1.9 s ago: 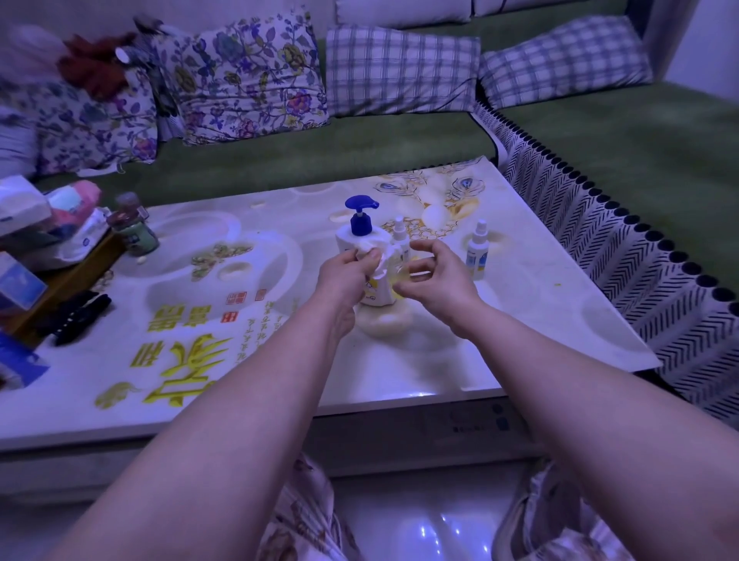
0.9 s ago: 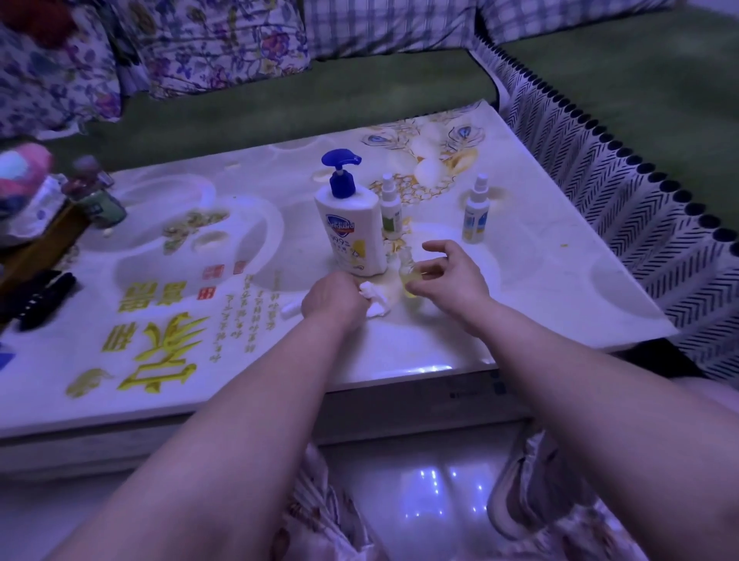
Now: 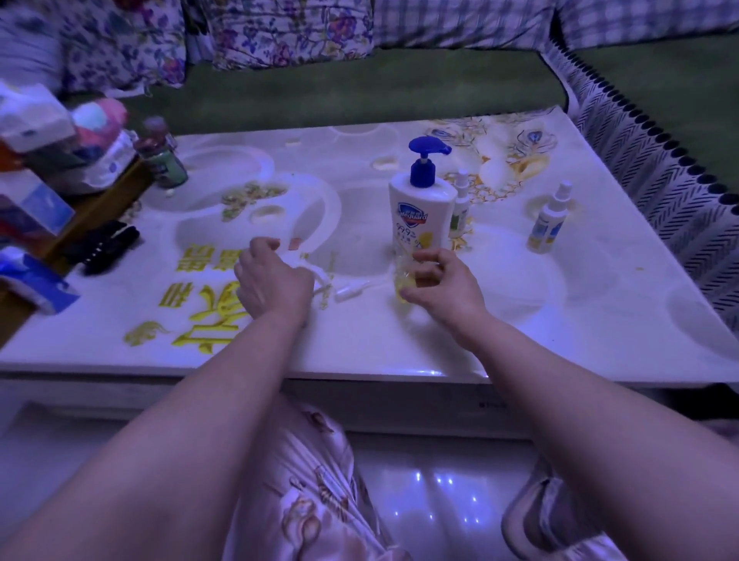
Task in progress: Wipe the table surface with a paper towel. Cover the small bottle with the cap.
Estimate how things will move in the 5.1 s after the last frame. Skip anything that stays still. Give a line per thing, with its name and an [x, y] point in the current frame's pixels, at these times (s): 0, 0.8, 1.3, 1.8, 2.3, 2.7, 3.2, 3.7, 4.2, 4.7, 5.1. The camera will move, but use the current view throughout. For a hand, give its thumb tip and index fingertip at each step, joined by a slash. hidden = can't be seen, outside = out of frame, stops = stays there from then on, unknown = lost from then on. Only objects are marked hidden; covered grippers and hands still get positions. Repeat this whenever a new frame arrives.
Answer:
small clear bottle of yellow liquid: [404, 279] [453, 287] [491, 291] [495, 285] [483, 278] [479, 274] [478, 277] [478, 276] [476, 274] [477, 272] [480, 268]
white spray cap with tube: [348, 293] [384, 267] [431, 257] [445, 258] [448, 247] [450, 250] [459, 253] [458, 254] [456, 258] [455, 254] [457, 245]
left hand: [289, 271]/[272, 246] [384, 266]/[385, 254] [430, 241]/[427, 260] [437, 241]/[434, 259] [462, 251]/[459, 246] [460, 249]/[456, 247] [465, 229]/[444, 236] [467, 240]/[448, 234] [458, 240]/[439, 250] [454, 254]/[457, 242] [464, 246]/[453, 235]
right hand: [402, 290]/[413, 258] [449, 292]/[464, 261] [484, 299]/[506, 262] [493, 297]/[511, 257] [480, 292]/[494, 241] [473, 286]/[485, 234] [471, 290]/[489, 239] [469, 288]/[488, 239] [470, 287]/[487, 240] [471, 282]/[489, 236] [476, 275]/[489, 231]

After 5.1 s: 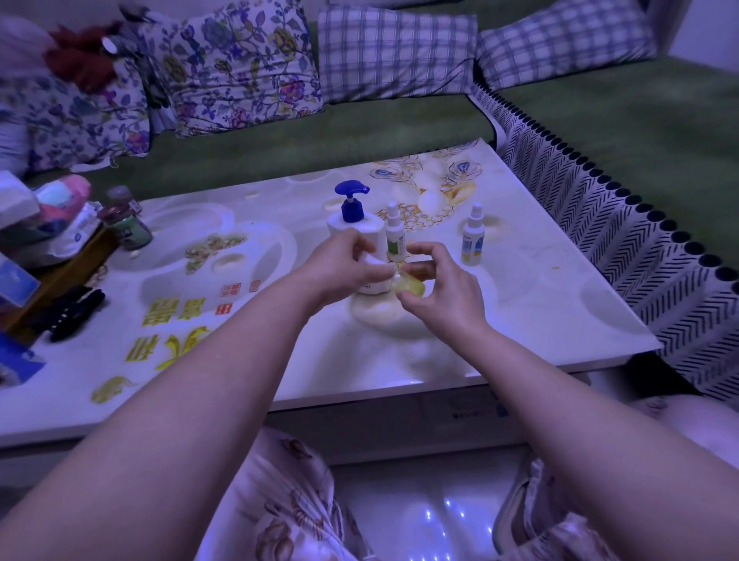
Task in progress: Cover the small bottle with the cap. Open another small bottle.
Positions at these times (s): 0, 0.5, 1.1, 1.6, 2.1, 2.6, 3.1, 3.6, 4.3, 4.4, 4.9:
small clear bottle of yellow liquid: [408, 285] [409, 289] [507, 264] stops
white spray cap with tube: [380, 267] [389, 265] [516, 237] [510, 237] stops
small white bottle with green label: [395, 238] [395, 238] [395, 238] [395, 238] [395, 238] [395, 238] [396, 232] [411, 253] [396, 291] stops
white spray cap with tube: [393, 213] [393, 213] [393, 213] [393, 213] [393, 213] [393, 213] [394, 211] [409, 225] [366, 279] stops
left hand: [388, 267]/[379, 259] [393, 271]/[394, 261] [448, 278]/[450, 263] [459, 275]/[459, 260] [436, 284]/[446, 271] [334, 282]/[346, 275] [307, 282]/[312, 268] [313, 283]/[322, 267] [376, 287]/[376, 272] stops
right hand: [403, 291]/[408, 252] [402, 296]/[412, 251] [506, 261]/[532, 239] [505, 244]/[524, 236] [488, 271]/[497, 254] [412, 259]/[424, 241] [388, 245]/[410, 221] [403, 260]/[421, 239] [397, 309]/[387, 284] [393, 309]/[382, 286] [401, 300]/[389, 276]

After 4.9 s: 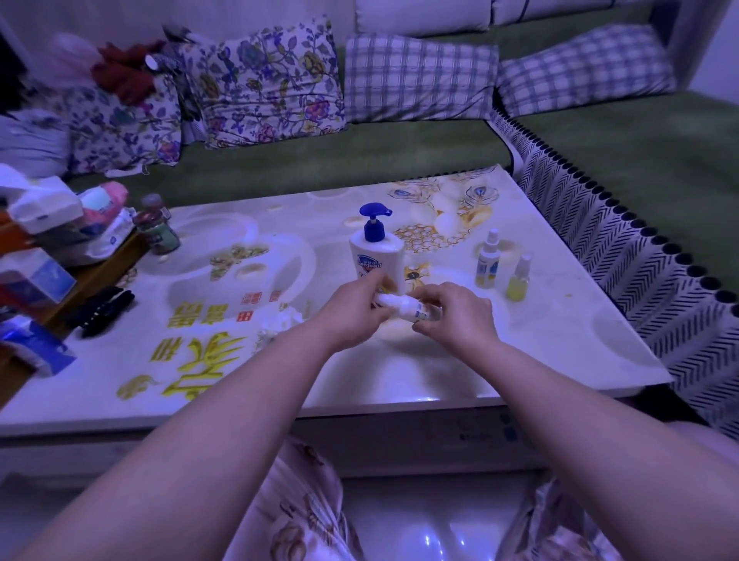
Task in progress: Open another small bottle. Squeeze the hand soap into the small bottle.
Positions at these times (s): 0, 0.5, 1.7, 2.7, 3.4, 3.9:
small white bottle with green label: [413, 309] [413, 310] [433, 304] [422, 297] [409, 244] [403, 236]
white spray cap with tube: [387, 301] [389, 303] [337, 325] hidden [339, 346] [339, 346]
left hand: [393, 306]/[392, 293] [393, 291]/[383, 299] [338, 324]/[332, 325] [332, 333]/[328, 313] [349, 222]/[361, 187] [349, 218]/[374, 188]
right hand: [417, 319]/[406, 295] [418, 318]/[404, 295] [430, 315]/[431, 297] [416, 312]/[421, 291] [398, 259]/[410, 245] [396, 248]/[403, 231]

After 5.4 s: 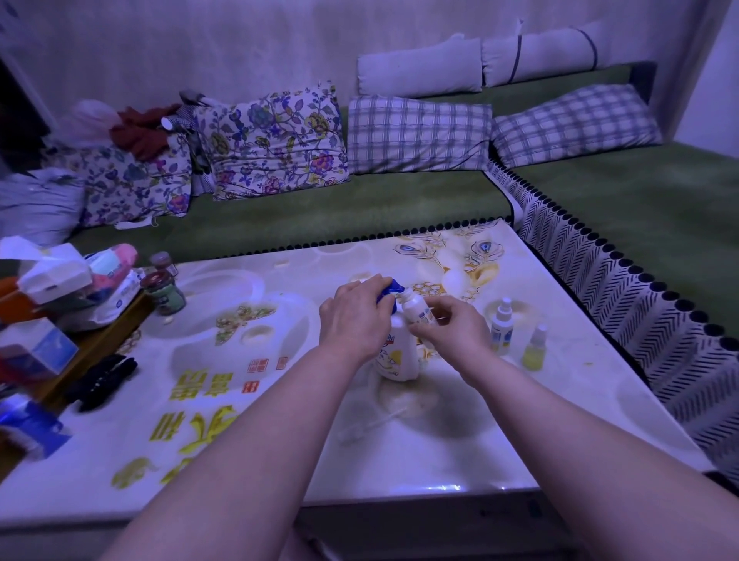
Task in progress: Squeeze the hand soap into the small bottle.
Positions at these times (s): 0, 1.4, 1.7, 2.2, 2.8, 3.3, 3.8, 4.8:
left hand: [383, 293]/[395, 282] [380, 317]/[391, 276] [377, 315]/[390, 276] [385, 281]/[387, 259] [392, 277]/[388, 269] [380, 279]/[395, 267] [362, 290]/[390, 268] [373, 302]/[389, 271]
right hand: [408, 326]/[415, 304] [406, 329]/[412, 307] [403, 328]/[407, 308] [404, 335]/[413, 320] [402, 332]/[418, 322] [405, 335]/[417, 319] [402, 330]/[414, 313] [393, 334]/[407, 317]

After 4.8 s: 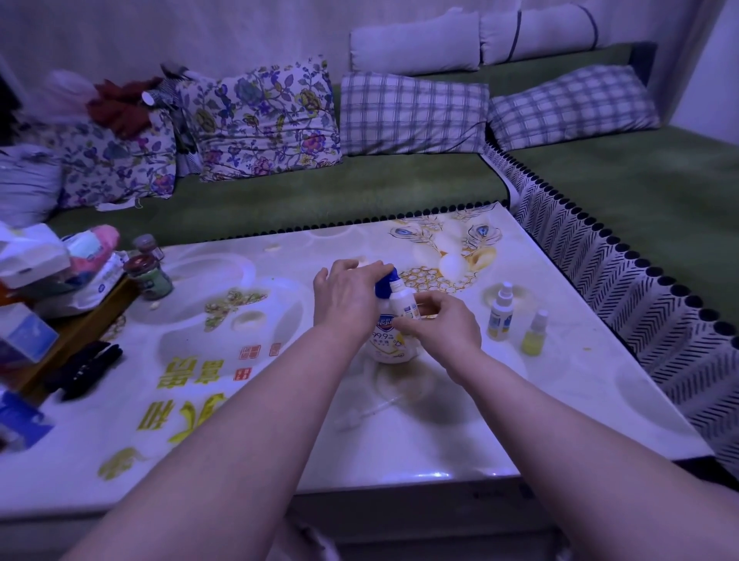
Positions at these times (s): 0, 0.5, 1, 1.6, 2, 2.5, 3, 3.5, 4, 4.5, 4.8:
left hand: [372, 287]/[389, 254] [370, 286]/[388, 248] [375, 293]/[386, 251] [371, 290]/[389, 257] [365, 284]/[388, 250] [373, 289]/[387, 251] [368, 299]/[387, 254] stops

